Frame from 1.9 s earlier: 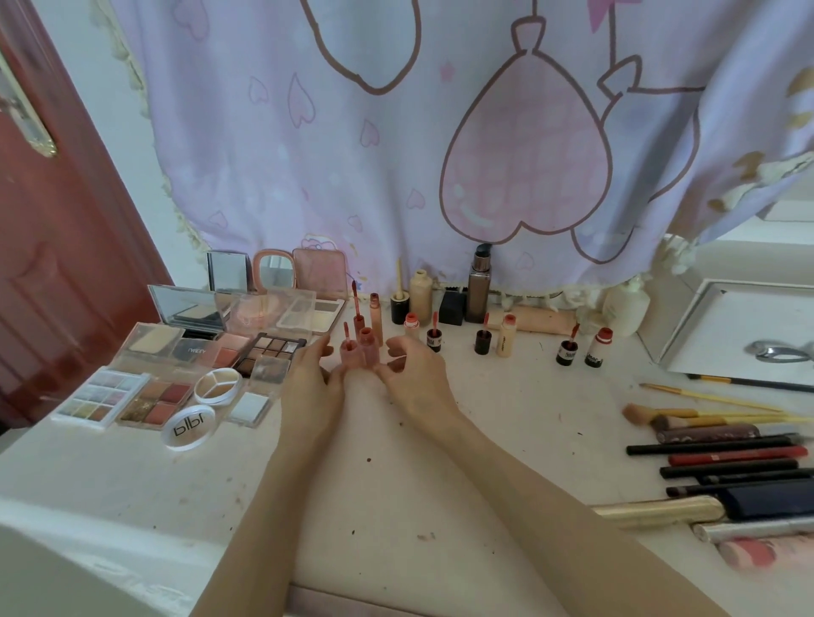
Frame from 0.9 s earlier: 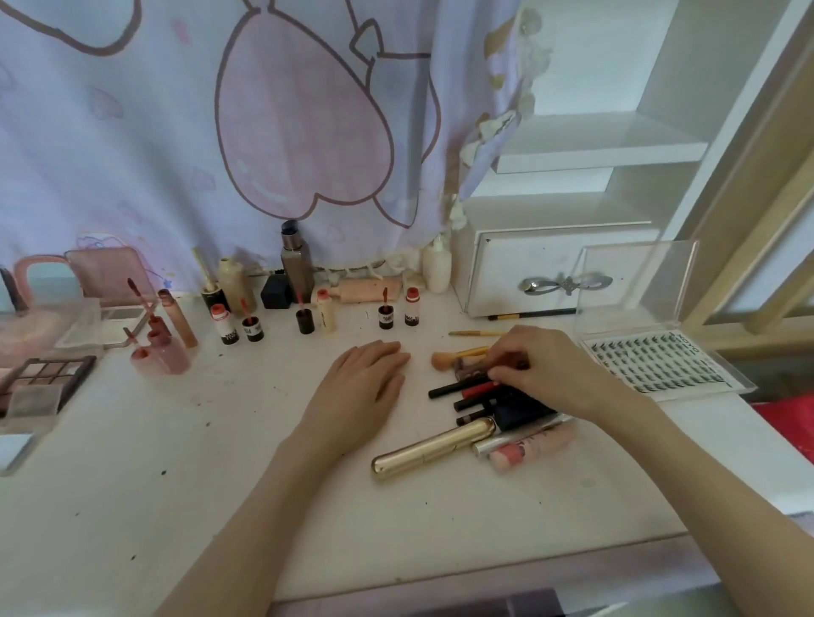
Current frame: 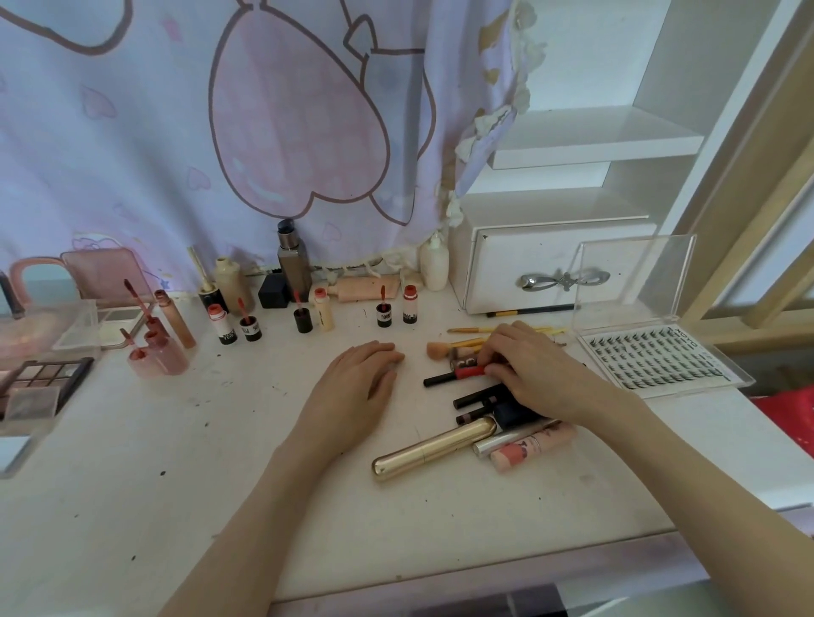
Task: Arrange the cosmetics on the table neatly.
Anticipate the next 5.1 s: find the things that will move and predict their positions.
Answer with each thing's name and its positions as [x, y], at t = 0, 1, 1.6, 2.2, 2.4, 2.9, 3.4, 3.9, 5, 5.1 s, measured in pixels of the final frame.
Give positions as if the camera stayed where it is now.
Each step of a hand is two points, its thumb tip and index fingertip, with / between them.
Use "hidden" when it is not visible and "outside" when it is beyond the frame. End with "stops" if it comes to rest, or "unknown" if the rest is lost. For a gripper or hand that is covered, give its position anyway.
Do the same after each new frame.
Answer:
red eyeliner pen: [476, 371] [418, 352] [417, 353] [435, 354] [429, 357] [387, 354] [384, 368] [227, 392] [82, 496] [82, 496]
red eyeliner cap: hidden hidden hidden hidden hidden hidden [353, 309] [217, 359] [78, 475] [86, 459]
left hand: [391, 364]/[404, 343] [415, 350]/[416, 347] [417, 350]/[417, 349] [432, 350]/[430, 350] [425, 352]/[425, 354] [360, 349]/[367, 345] [318, 299]/[329, 290] [218, 331]/[232, 359] [75, 445]/[80, 433] [79, 453]/[82, 432]
right hand: [481, 359]/[474, 358] [423, 352]/[420, 355] [412, 355]/[417, 356] [435, 356]/[428, 355] [422, 360]/[424, 352] [403, 354]/[396, 342] [367, 327]/[349, 340] [217, 364]/[205, 401] [125, 442]/[119, 438] [135, 447]/[106, 445]

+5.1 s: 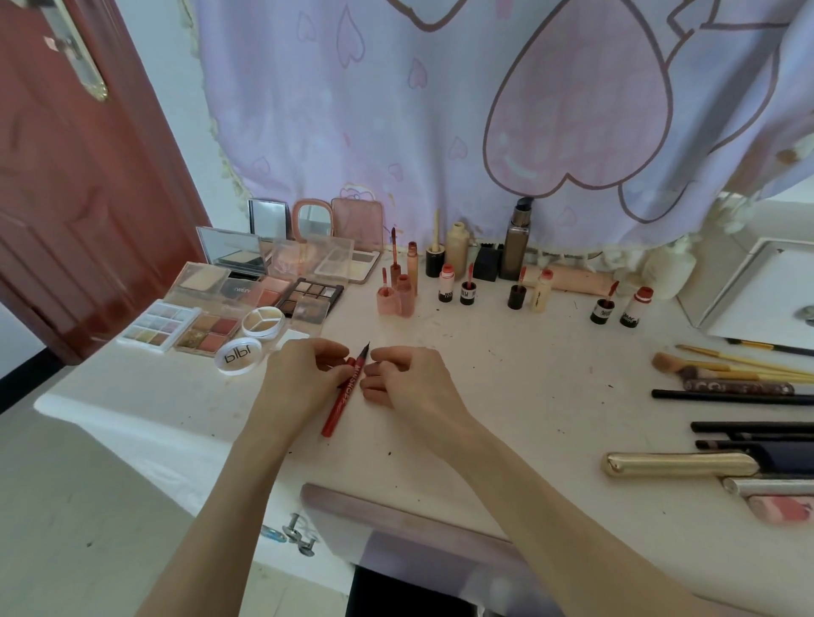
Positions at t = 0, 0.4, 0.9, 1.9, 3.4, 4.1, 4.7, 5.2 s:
brown brow gel tube: [728, 385] [728, 385] [728, 385] [692, 386] [606, 360] [589, 364] [584, 364] [582, 360]
pink wand with silver cap: hidden hidden hidden hidden [556, 350] [547, 365] [541, 361] [528, 360]
left hand: [346, 359]/[345, 343] [338, 356]/[343, 338] [457, 342]/[462, 321] [609, 370]/[611, 337] [572, 309]/[554, 360] [563, 333]/[553, 362] [568, 361]/[550, 348] [562, 354]/[543, 353]
right hand: [387, 367]/[365, 359] [384, 370]/[363, 358] [510, 333]/[486, 337] [730, 375]/[716, 367] [601, 357]/[597, 358] [590, 368]/[586, 361] [579, 366]/[570, 358] [586, 363]/[577, 350]

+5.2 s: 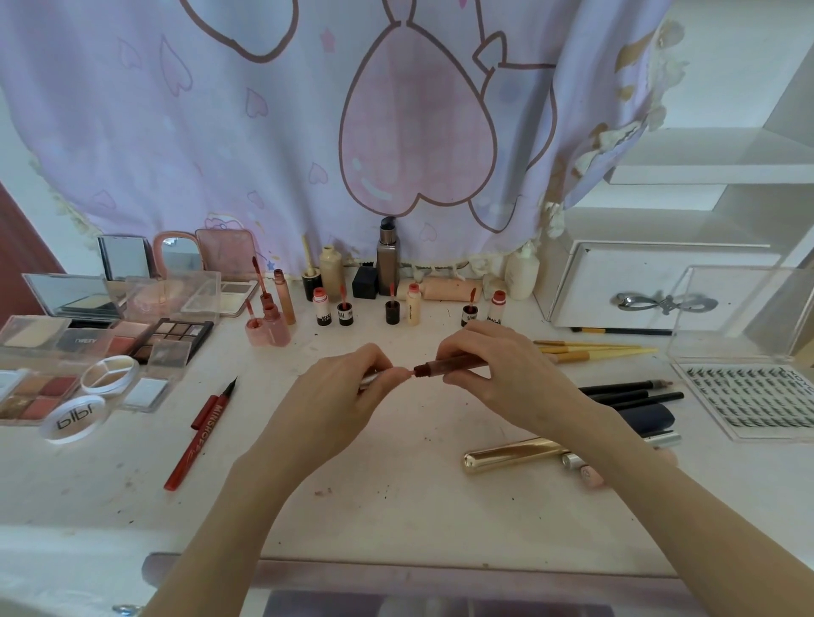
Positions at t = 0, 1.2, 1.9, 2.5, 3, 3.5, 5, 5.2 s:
brown brow gel tube: [449, 365] [476, 339] [371, 341] [380, 344] [365, 340] [359, 336] stops
pink wand with silver cap: [385, 375] [340, 340] [336, 359] [327, 359] [355, 365] [356, 353] [351, 357] [351, 357]
left hand: [413, 365]/[401, 366] [331, 352]/[330, 351] [349, 354]/[343, 385] [316, 366]/[310, 362] [321, 355]/[332, 336] [314, 339]/[331, 323] [481, 398]/[494, 359] [485, 402]/[499, 365]
right hand: [440, 370]/[432, 358] [470, 342]/[455, 332] [371, 339]/[364, 333] [412, 343]/[401, 337] [401, 335]/[389, 330] [387, 332]/[377, 328] [557, 361]/[534, 340] [575, 380]/[558, 366]

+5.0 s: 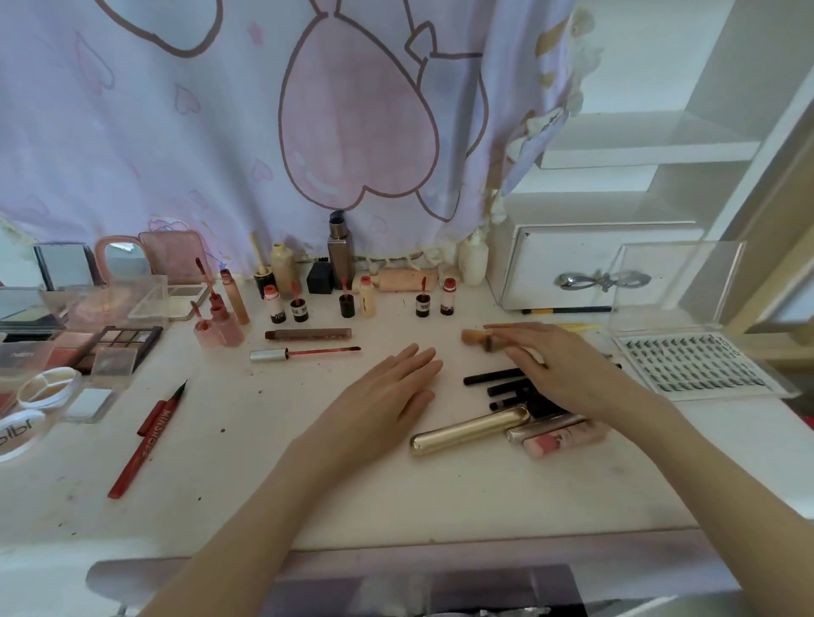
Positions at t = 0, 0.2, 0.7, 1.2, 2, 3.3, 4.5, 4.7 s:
long black eyebrow pencil: [511, 373] [511, 373] [530, 365] [487, 261] [416, 317] [209, 450] [180, 445] [182, 445]
left hand: [432, 383]/[445, 345] [437, 387]/[451, 350] [438, 387]/[453, 352] [441, 335]/[442, 295] [391, 347]/[389, 358] [199, 390]/[186, 399] [180, 388]/[196, 364] [254, 379]/[260, 340]
right hand: [503, 343]/[483, 324] [522, 360]/[508, 348] [495, 358]/[487, 354] [488, 250]/[492, 249] [436, 282]/[420, 307] [235, 441]/[205, 420] [214, 439]/[213, 388] [292, 398]/[275, 367]

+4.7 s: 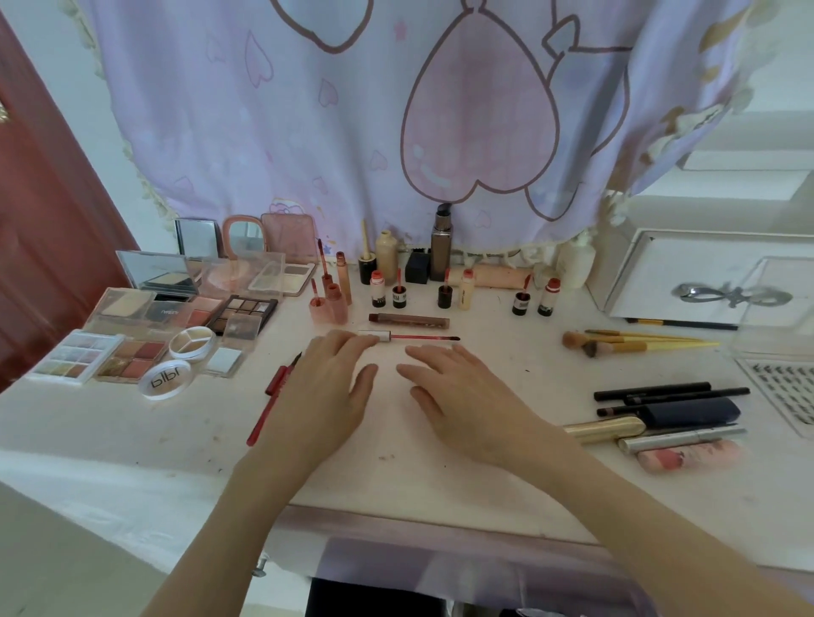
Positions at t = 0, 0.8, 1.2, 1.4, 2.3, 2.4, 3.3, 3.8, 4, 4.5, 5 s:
gold mascara tube: [608, 429] [595, 402] [543, 396] [551, 408] [579, 402] [578, 403] [593, 388] [616, 390] [620, 386] [622, 374] [600, 336]
mascara wand with gold cap: [571, 434] [547, 388] [510, 393] [515, 403] [527, 396] [530, 401] [523, 386] [535, 394] [539, 393] [537, 385] [497, 352]
left hand: [373, 356]/[378, 321] [478, 396]/[502, 350] [521, 401]/[516, 372] [506, 388]/[503, 411] [501, 384]/[510, 397] [517, 412]/[515, 383] [498, 386]/[496, 393] [503, 393]/[500, 395] [500, 390]/[499, 396] [495, 383]/[493, 389] [461, 361]/[459, 353]
right hand: [407, 378]/[388, 347] [565, 396]/[557, 386] [518, 387]/[507, 398] [519, 408]/[516, 425] [545, 412]/[542, 396] [543, 401]/[540, 398] [566, 400]/[559, 382] [589, 396]/[580, 384] [593, 394]/[584, 385] [603, 387]/[585, 368] [589, 338]/[571, 330]

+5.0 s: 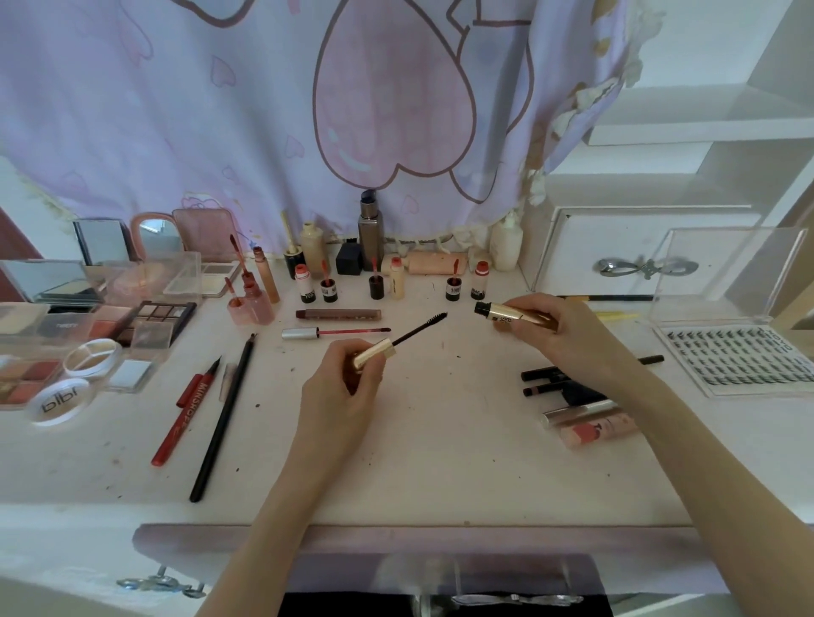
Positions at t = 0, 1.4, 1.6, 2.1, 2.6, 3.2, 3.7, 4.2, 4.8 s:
gold mascara tube: [516, 315] [465, 318] [461, 314] stops
mascara wand with gold cap: [394, 342] [447, 336] [453, 329] stops
short black eyeliner pen: [547, 373] [547, 373] [547, 373] [547, 373] [547, 373] [557, 368] [563, 285] [485, 307] [439, 294]
left hand: [380, 353]/[380, 344] [425, 330]/[425, 321] [430, 323]/[429, 313] [431, 318]/[428, 303] [513, 356]/[517, 340] [540, 356]/[537, 352] [517, 311]/[520, 306] [464, 283]/[485, 249] [412, 309]/[416, 310]
right hand: [508, 318]/[492, 312] [486, 308]/[468, 303] [477, 306]/[462, 300] [479, 298]/[468, 290] [561, 333]/[544, 327] [578, 363]/[560, 356] [589, 307]/[580, 298] [474, 313]/[462, 326] [450, 273]/[427, 293]

